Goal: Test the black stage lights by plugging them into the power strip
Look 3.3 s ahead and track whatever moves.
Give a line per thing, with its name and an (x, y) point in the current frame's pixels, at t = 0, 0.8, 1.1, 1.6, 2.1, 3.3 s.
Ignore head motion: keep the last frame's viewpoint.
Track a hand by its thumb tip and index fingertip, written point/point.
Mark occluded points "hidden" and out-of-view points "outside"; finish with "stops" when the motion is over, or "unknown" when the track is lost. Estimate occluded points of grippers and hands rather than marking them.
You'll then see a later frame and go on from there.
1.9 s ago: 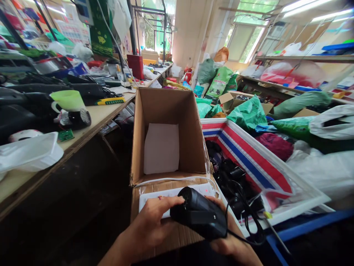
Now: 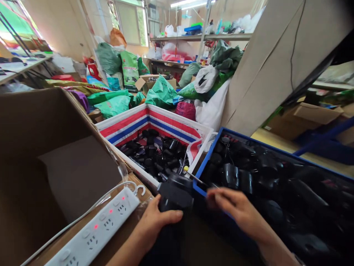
black stage light with bracket: (175, 198) (196, 192) (196, 193) (195, 197) (196, 196) (170, 208)
small mallet with yellow tip: (196, 179) (216, 178) (232, 165) (224, 176) (223, 177) hidden
left hand: (182, 214)/(178, 199) (201, 199)/(194, 196) (201, 201)/(194, 195) (201, 208)/(194, 201) (201, 206)/(194, 200) (166, 218)/(180, 209)
right hand: (183, 205)/(182, 196) (228, 196)/(222, 181) (237, 187)/(236, 171) (232, 192)/(230, 181) (234, 197)/(232, 183) unknown

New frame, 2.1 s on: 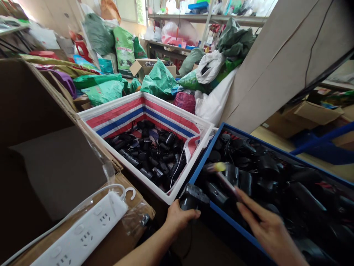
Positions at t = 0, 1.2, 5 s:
black stage light with bracket: (193, 199) (163, 227) hidden
left hand: (198, 212)/(190, 203) (157, 245)/(175, 227) unknown

